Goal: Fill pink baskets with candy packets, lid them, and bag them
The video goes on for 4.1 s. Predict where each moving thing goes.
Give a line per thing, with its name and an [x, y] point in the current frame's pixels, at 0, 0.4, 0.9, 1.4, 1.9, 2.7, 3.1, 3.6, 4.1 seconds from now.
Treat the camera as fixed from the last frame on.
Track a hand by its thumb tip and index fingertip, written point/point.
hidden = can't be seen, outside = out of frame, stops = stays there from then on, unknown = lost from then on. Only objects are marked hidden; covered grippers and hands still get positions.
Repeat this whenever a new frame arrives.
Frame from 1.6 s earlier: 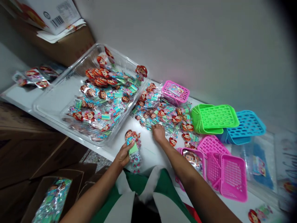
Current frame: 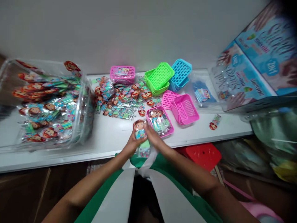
bunch of cartoon candy packets: [142, 136] [152, 130] [159, 121] [158, 118] stops
left hand: [146, 136]/[142, 125] [157, 130]/[154, 124] [160, 127]/[160, 119] [158, 127]/[157, 118] [159, 127]/[159, 118] [156, 124]/[158, 120] [156, 122]/[157, 118] [159, 122]/[158, 117] [164, 125]/[166, 114]
right hand: [144, 124]/[140, 125] [152, 138]/[152, 126] [168, 122]/[171, 113] [160, 120]/[168, 114] [160, 118]/[163, 113] [160, 118]/[165, 112] [158, 120]/[165, 113] stops

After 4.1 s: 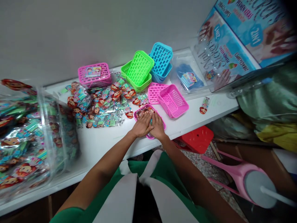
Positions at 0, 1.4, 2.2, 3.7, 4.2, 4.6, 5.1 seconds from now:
pink perforated lid: [157, 93] [161, 93] [158, 87] [150, 122] stops
stack of empty pink baskets: [173, 102] [187, 112] [184, 112] stops
left hand: [154, 127]/[153, 114] [155, 128]/[156, 116] [154, 123]/[156, 116] [138, 120]/[134, 114] [137, 121]/[132, 116] [135, 117]/[134, 114] [134, 114]/[134, 111]
right hand: [150, 123]/[153, 113] [165, 103]/[166, 95] [164, 75]/[163, 76] [152, 110]/[153, 105] [152, 106]/[151, 109] [151, 105]/[150, 108] [151, 105]/[148, 105]

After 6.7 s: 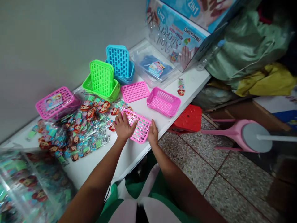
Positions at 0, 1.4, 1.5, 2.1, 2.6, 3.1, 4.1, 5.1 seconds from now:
left hand: [137, 121]/[125, 111] [131, 107]/[128, 109] [132, 107]/[129, 109] [127, 111]/[123, 107] [118, 118]/[118, 116] [117, 130]/[112, 127] [118, 130]/[113, 126] [112, 125]/[118, 126]
right hand: [151, 125]/[152, 120] [151, 125]/[150, 119] [150, 126]/[150, 119] [148, 126]/[144, 118] [143, 127]/[141, 118] [143, 126]/[142, 118] [125, 107]/[128, 110] [124, 108]/[125, 112]

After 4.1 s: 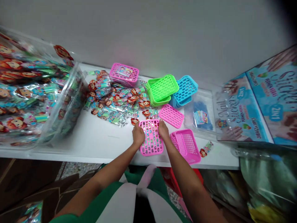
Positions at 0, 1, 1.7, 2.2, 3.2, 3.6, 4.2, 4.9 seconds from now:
pink perforated lid: [151, 137] [151, 136] [152, 137] [151, 137] [151, 137] [153, 137] [156, 137] [157, 135]
left hand: [140, 127]/[139, 121] [140, 121]/[142, 125] [156, 139]/[156, 125] [155, 139]/[158, 128] [154, 137]/[157, 127] [156, 141]/[160, 128] [158, 139]/[162, 128] [160, 144]/[162, 128]
right hand: [162, 120]/[158, 122] [159, 119]/[154, 121] [160, 118]/[157, 120] [150, 141]/[159, 134] [142, 153]/[143, 143] [162, 154]/[165, 148] [167, 147]/[164, 148] [166, 133]/[164, 133]

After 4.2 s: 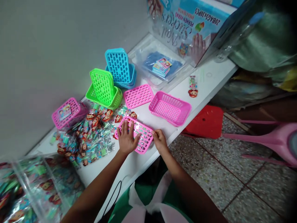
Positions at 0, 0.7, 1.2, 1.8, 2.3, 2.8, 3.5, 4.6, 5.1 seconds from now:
pink basket with candy packets: [135, 136] [134, 136] [136, 136] [137, 136] [136, 135] [138, 137] [140, 138] [144, 140] [146, 135]
pink perforated lid: [135, 134] [134, 135] [135, 135] [136, 135] [135, 135] [137, 136] [138, 136] [143, 138] [146, 134]
left hand: [140, 134]/[133, 122] [147, 134]/[134, 121] [148, 135]/[135, 121] [145, 135]/[132, 122] [142, 136]/[131, 125] [125, 146]/[128, 146] [134, 155]/[135, 159] [141, 144]/[140, 141] [142, 141]/[143, 139]
right hand: [153, 131]/[153, 133] [140, 123]/[140, 122] [134, 118]/[135, 115] [117, 124]/[121, 124] [113, 139]/[117, 136] [114, 140]/[117, 138] [116, 135]/[120, 131] [156, 125]/[157, 127] unknown

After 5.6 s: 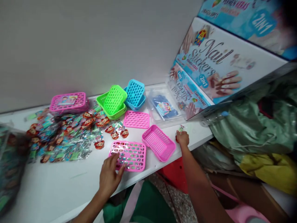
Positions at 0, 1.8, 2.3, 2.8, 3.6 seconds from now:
pink basket with candy packets: [128, 157] [118, 148] [118, 148] [118, 148] [130, 156]
pink perforated lid: [128, 155] [118, 148] [118, 148] [118, 148] [130, 154]
cartoon label card: [164, 108] [164, 108] [164, 108] [164, 108] [130, 153]
left hand: [125, 165]/[120, 155] [82, 109]/[69, 100] [83, 110]/[73, 101] [83, 119]/[80, 115] [119, 159]/[109, 149]

